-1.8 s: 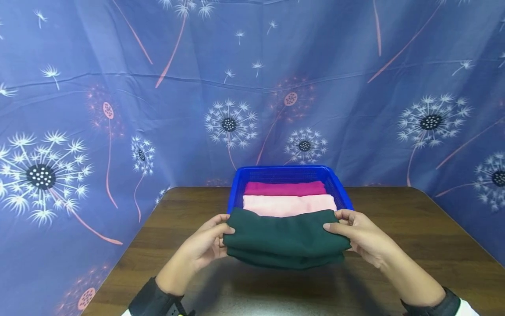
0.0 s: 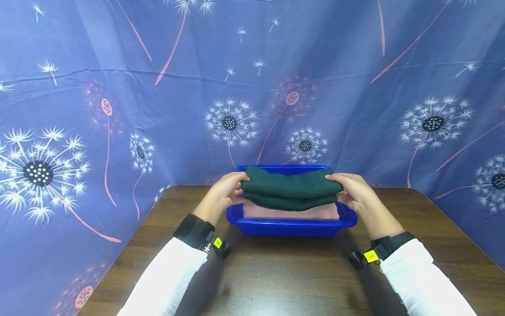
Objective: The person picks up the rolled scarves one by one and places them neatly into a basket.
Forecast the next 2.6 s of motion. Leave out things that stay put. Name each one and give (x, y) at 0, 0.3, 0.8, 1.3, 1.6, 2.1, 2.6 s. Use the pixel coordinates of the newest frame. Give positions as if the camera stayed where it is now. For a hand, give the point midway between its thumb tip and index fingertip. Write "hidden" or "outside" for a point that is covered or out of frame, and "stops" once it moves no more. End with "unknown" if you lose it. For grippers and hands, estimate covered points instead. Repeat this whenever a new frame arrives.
dark green rolled scarf: (290, 190) (289, 183) (288, 178) (286, 179) (285, 182) (286, 185) (287, 186)
right hand: (331, 177) (330, 170) (328, 164) (323, 168) (321, 173) (325, 178) (325, 185)

